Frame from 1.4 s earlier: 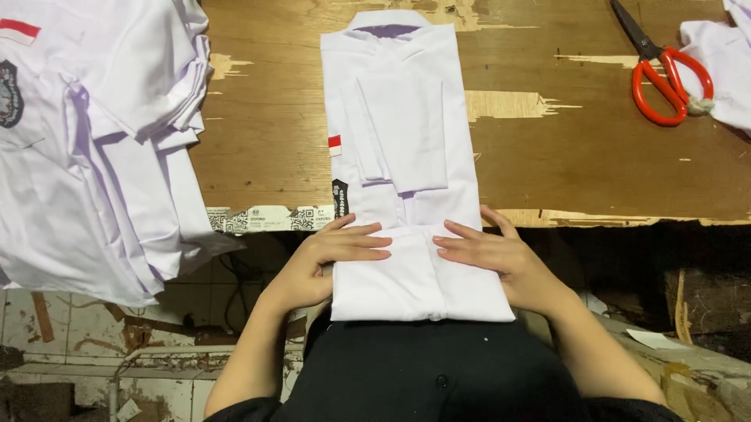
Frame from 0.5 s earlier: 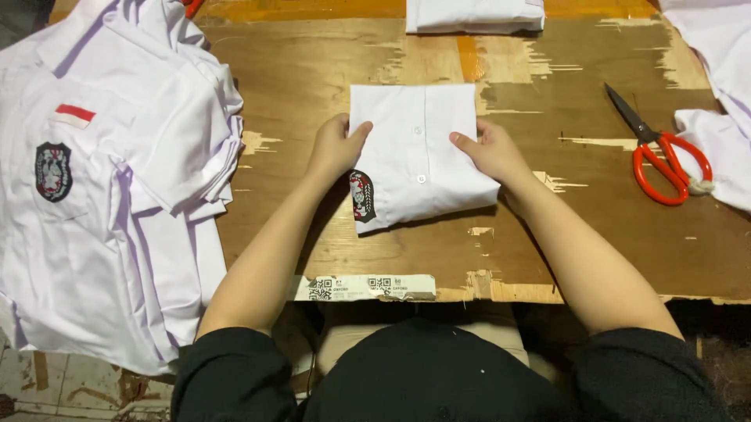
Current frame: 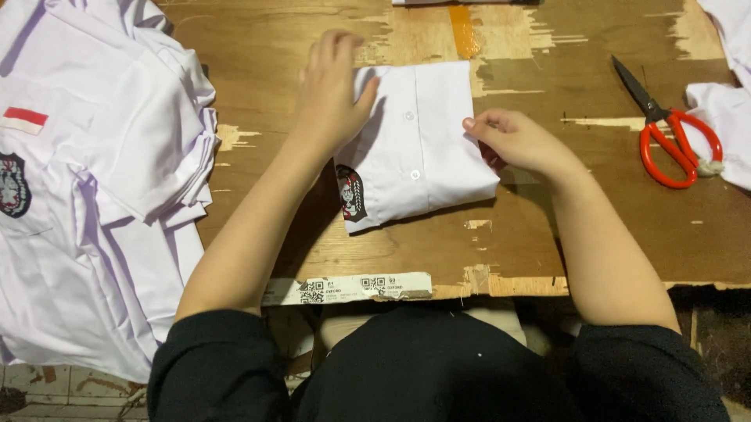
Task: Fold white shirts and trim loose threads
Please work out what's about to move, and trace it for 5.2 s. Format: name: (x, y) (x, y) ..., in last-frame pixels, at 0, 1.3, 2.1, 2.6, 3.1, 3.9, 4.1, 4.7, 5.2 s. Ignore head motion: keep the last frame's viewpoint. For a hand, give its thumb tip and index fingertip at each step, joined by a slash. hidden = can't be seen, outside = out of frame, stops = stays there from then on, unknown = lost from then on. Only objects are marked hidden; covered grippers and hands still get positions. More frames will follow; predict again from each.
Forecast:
left hand: (373, 79)/(362, 45) (398, 59)/(377, 80) (338, 75)/(341, 96) (337, 81)/(330, 77) (330, 75)/(314, 89) (329, 79)/(309, 68) (326, 78)/(306, 84) (337, 112)/(332, 123) (351, 173)/(353, 180)
right hand: (465, 127)/(465, 140) (516, 178)/(505, 163) (462, 73)/(461, 77) (456, 68)/(458, 67) (455, 60)/(455, 72) (455, 65)/(461, 72) (460, 68)/(462, 75) (460, 96)/(460, 102) (473, 166)/(469, 166)

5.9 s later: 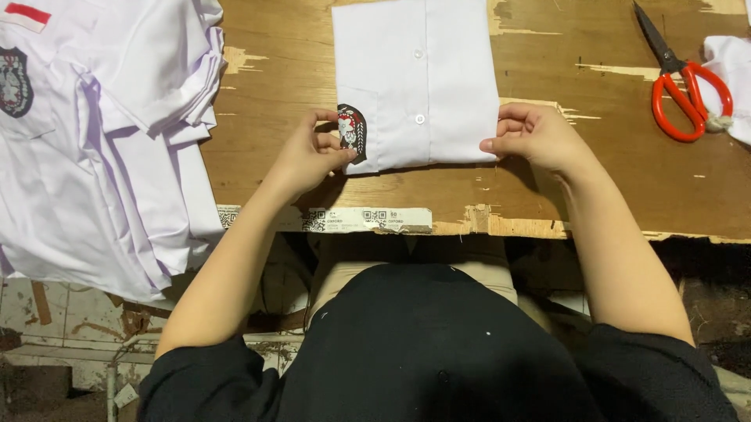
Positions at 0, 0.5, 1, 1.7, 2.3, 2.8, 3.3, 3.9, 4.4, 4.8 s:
white collared shirt with flag patch: (414, 84) (413, 88) (412, 88) (412, 86) (414, 57) (403, 123) (423, 132) stops
left hand: (352, 158)/(335, 119) (417, 74)/(417, 24) (377, 52)/(352, 15) (320, 150)/(329, 169) (362, 98)/(394, 87) (364, 134)/(341, 99) (350, 95)/(316, 64) (363, 102)/(358, 99) (341, 114)/(344, 113) (344, 106)/(349, 111)
right hand: (485, 150)/(483, 120) (390, 64)/(393, 27) (439, 44)/(453, 10) (399, 173)/(370, 125) (493, 84)/(501, 50) (500, 132)/(501, 118) (510, 122)/(522, 94) (467, 88)/(474, 87) (497, 99)/(489, 87) (486, 103)/(486, 107)

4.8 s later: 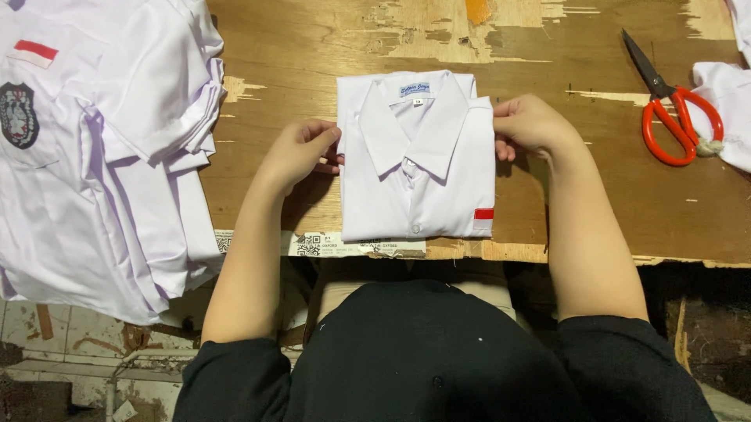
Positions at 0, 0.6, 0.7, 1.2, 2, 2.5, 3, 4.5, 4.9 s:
left hand: (339, 131)/(344, 135) (344, 132)/(348, 140) (346, 132)/(349, 140) (351, 141)/(351, 145) (384, 115)/(368, 112) (344, 124)/(354, 108) (350, 102)/(348, 91) (349, 106)/(355, 102) (337, 102)/(347, 107)
right hand: (479, 126)/(479, 130) (470, 125)/(474, 111) (473, 128)/(475, 107) (485, 124)/(480, 106) (471, 113)/(472, 104) (466, 103)/(465, 94) (468, 100)/(474, 98) (466, 102)/(476, 98) (483, 86)/(482, 82)

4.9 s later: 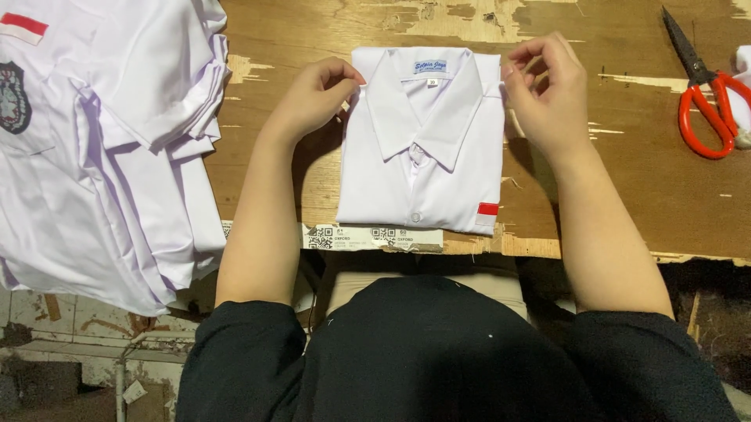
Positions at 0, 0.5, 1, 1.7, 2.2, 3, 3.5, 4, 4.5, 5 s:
left hand: (351, 85)/(361, 90) (362, 83)/(357, 83) (358, 78)/(358, 77) (360, 85)/(371, 77) (355, 88)/(364, 67) (363, 96)/(345, 111) (352, 112)/(362, 104) (349, 108)/(350, 101) (353, 82)/(352, 84) (352, 103)/(352, 111)
right hand: (512, 69)/(512, 64) (369, 241)/(349, 209) (382, 229)/(352, 214) (378, 225)/(349, 203) (385, 227)/(355, 208) (503, 88)/(505, 81) (502, 115)/(490, 109) (495, 116)/(492, 113) (495, 104)/(492, 104) (496, 111)/(496, 112)

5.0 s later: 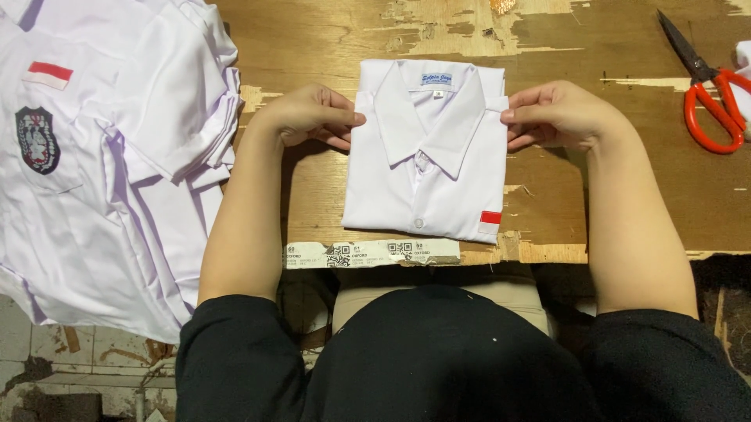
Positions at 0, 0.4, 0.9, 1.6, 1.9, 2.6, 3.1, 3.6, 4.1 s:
left hand: (363, 123)/(363, 131) (360, 123)/(359, 119) (360, 116)/(354, 121) (371, 98)/(366, 110) (377, 101)/(368, 99) (363, 89)/(363, 78) (438, 134)/(422, 81) (399, 84)/(382, 53) (365, 77)/(359, 90)
right hand: (503, 121)/(503, 122) (504, 141)/(488, 121) (507, 121)/(503, 126) (507, 91)/(508, 104) (511, 89)/(508, 99) (515, 83)/(511, 92) (442, 127)/(453, 79) (475, 83)/(482, 52) (501, 81)/(510, 89)

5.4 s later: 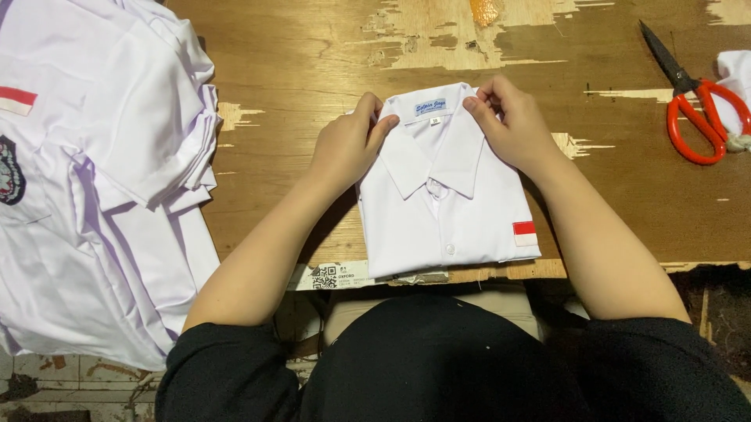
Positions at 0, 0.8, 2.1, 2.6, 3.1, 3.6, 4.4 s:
left hand: (392, 118)/(375, 121) (464, 179)/(465, 133) (457, 191)/(463, 137) (455, 182)/(465, 133) (447, 160)/(442, 109) (341, 98)/(332, 112) (352, 98)/(341, 122)
right hand: (468, 101)/(480, 108) (458, 102)/(473, 113) (420, 288)/(410, 240) (422, 304)/(407, 255) (456, 278)/(469, 211) (502, 94)/(506, 119) (480, 82)/(495, 104)

